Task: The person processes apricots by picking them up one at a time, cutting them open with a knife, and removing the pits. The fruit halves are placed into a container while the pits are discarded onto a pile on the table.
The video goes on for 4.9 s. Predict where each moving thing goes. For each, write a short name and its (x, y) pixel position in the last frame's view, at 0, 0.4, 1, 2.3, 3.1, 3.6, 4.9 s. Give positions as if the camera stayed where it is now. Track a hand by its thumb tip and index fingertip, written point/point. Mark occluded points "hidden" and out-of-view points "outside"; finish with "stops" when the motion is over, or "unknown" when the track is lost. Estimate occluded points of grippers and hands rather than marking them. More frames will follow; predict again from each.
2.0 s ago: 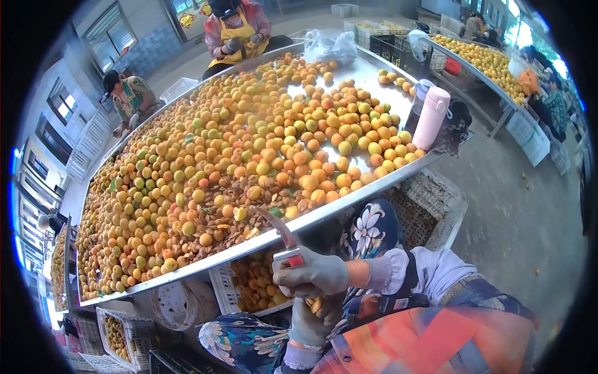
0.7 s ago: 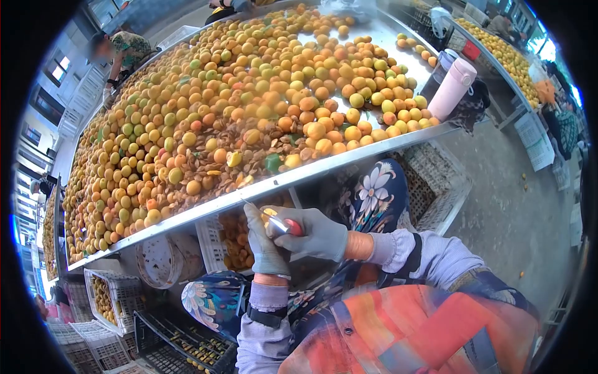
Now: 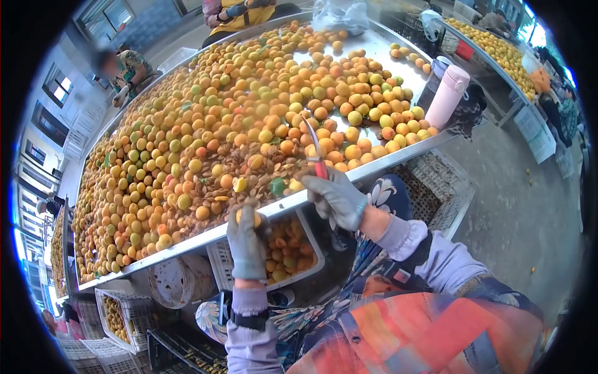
red-handled curved knife: (319, 163) (365, 171) (383, 181) (323, 253) (336, 249) (344, 250) (337, 253)
yellow-orange apricot: hidden hidden hidden (299, 251) (310, 249) stops
left hand: (249, 207)/(255, 201) (271, 206)/(264, 193) (315, 149)/(308, 132) (286, 257)/(296, 228) (322, 264)/(309, 227) (320, 256)/(312, 224) (335, 255)/(318, 226)
right hand: (307, 179)/(304, 177) (359, 180)/(344, 186) (380, 187)/(367, 194) (324, 264)/(342, 272) (341, 261)/(354, 272) (343, 262)/(357, 272) (337, 265)/(348, 276)

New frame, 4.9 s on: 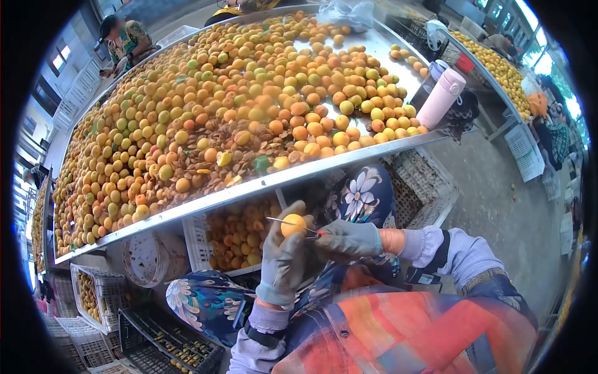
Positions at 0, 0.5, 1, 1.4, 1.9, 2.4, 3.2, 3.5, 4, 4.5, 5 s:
red-handled curved knife: (318, 233) (316, 232) (319, 233) (314, 233) (279, 175) (330, 134) (361, 143) (350, 157) (312, 171) (289, 215) (295, 227)
yellow-orange apricot: (293, 226) (296, 227) (298, 227) (302, 224) (241, 229) hidden hidden hidden hidden hidden hidden
deep orange apricot: hidden hidden hidden hidden hidden hidden hidden (272, 114) (264, 155) (264, 209) (266, 222)
left hand: (315, 234)/(300, 204) (309, 233)/(297, 205) (316, 239)/(303, 210) (308, 236)/(299, 214) (237, 223)/(234, 215) (236, 224)/(224, 215) (282, 125)/(279, 120) (279, 118)/(273, 111) (256, 162)/(258, 144) (252, 213)/(263, 193) (276, 237)/(266, 204)
right hand: (317, 245)/(326, 260) (317, 246)/(325, 258) (319, 246)/(330, 257) (319, 239)/(328, 269) (272, 169)/(276, 200) (330, 135)/(316, 157) (357, 147)/(347, 159) (348, 164)/(337, 175) (315, 175)/(304, 202) (288, 223)/(291, 241) (304, 244)/(307, 258)

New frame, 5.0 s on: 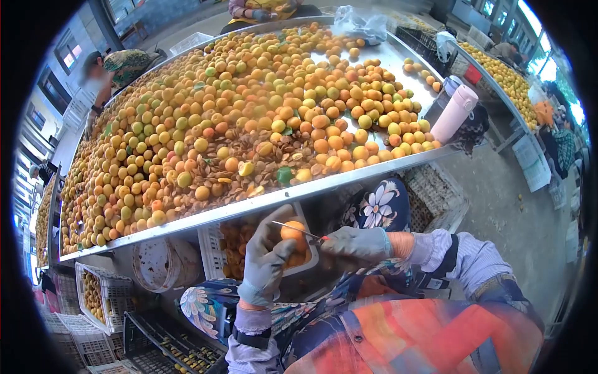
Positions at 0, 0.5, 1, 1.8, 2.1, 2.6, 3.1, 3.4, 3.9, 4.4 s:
red-handled curved knife: (321, 238) (326, 241) (329, 236) (325, 241) (324, 243) (326, 248) (322, 248) (314, 251) (301, 212) (289, 200)
deep orange apricot: (292, 233) (303, 237) (310, 232) (304, 236) (302, 236) (306, 242) (301, 240) (300, 236) (276, 240) (262, 251)
left hand: (303, 247)/(292, 215) (316, 253)/(307, 217) (328, 245)/(310, 210) (317, 241)/(289, 201) (302, 238)/(286, 206) (317, 246)/(282, 211) (307, 243)/(288, 219) (299, 241)/(297, 220) (267, 247)/(268, 232) (255, 255)/(256, 238)
right hand: (331, 254)/(331, 268) (342, 268)/(331, 265) (343, 265)/(333, 256) (332, 259)/(338, 259) (332, 261)/(319, 261) (332, 260)/(326, 266) (332, 272)/(328, 266) (322, 247)/(326, 280) (295, 237)/(292, 234) (282, 217)/(276, 215)

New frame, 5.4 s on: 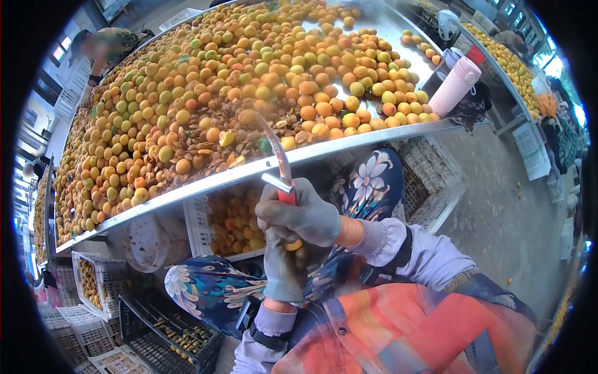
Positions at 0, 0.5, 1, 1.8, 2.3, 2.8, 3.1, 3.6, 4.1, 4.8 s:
red-handled curved knife: (285, 187) (301, 148) (317, 60) (381, 58) (384, 59) (380, 59) (375, 57) (371, 56) (370, 56) (365, 57)
deep orange apricot: (293, 244) (296, 233) (278, 132) (242, 117) (236, 115) (231, 129) (232, 180) hidden hidden hidden
left hand: (281, 231)/(273, 217) (270, 208)/(294, 215) (255, 117)/(279, 126) (259, 112)/(262, 107) (249, 110)/(250, 107) (248, 120)/(247, 118) (219, 154)/(243, 164) (254, 181)/(251, 168) (283, 152)/(282, 138) (293, 144)/(288, 130)
right hand: (261, 201)/(265, 219) (284, 156)/(283, 177) (290, 59)/(287, 74) (371, 54)/(358, 58) (371, 55)/(361, 59) (368, 56)/(357, 59) (364, 55)/(352, 60) (360, 55)/(345, 58) (357, 56)/(345, 60) (353, 57)/(339, 64)

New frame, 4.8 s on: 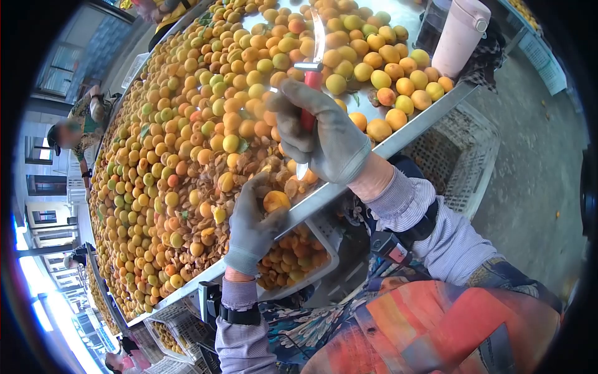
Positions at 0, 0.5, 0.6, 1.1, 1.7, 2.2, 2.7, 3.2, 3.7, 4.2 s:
red-handled curved knife: (313, 71) (265, 106) (256, 125) (274, 263) (283, 295) (295, 296) (313, 302) (328, 295) (340, 286) (330, 289)
yellow apricot: (276, 202) (262, 201) (229, 195) (241, 249) (251, 283) (257, 294) (278, 302) (288, 315) (308, 296) (298, 293)
left hand: (281, 208)/(271, 189) (271, 204)/(256, 182) (238, 201)/(225, 176) (271, 256)/(247, 231) (250, 303)/(240, 260) (260, 318)/(236, 263) (291, 325)/(270, 270) (300, 341)/(285, 284) (319, 320)/(311, 265) (302, 314)/(296, 262)
right hand: (293, 83)/(279, 106) (257, 122)/(256, 141) (246, 141)/(248, 156) (274, 275)/(294, 285) (282, 309)/(300, 313) (301, 307)/(316, 319) (318, 309)/(336, 324) (334, 307)/(354, 319) (347, 298)/(363, 310) (340, 305)/(351, 311)

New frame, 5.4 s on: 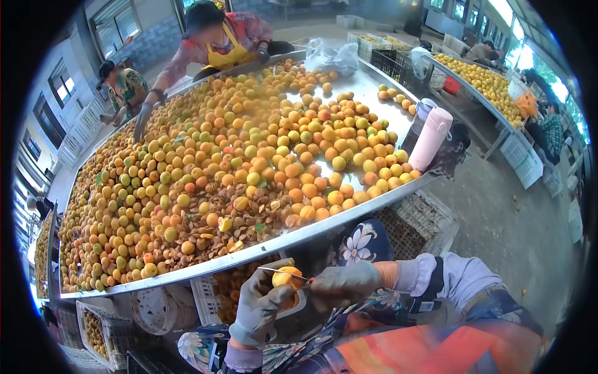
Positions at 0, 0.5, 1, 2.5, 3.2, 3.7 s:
red-handled curved knife: (309, 280) (304, 279) (301, 278) (296, 274) (295, 281) (282, 267)
yellow apricot: (288, 280) (281, 276) (279, 274) (276, 270) (275, 277) (252, 272)
left hand: (296, 290)/(288, 265) (281, 281)/(280, 259) (273, 279)/(280, 260) (277, 274)/(279, 254) (287, 286)/(267, 256) (260, 278)/(253, 262)
right hand: (339, 298)/(316, 302) (309, 283)/(319, 309) (304, 283)/(314, 309) (300, 279)/(306, 304) (309, 302)/(303, 300) (278, 285)/(279, 288)

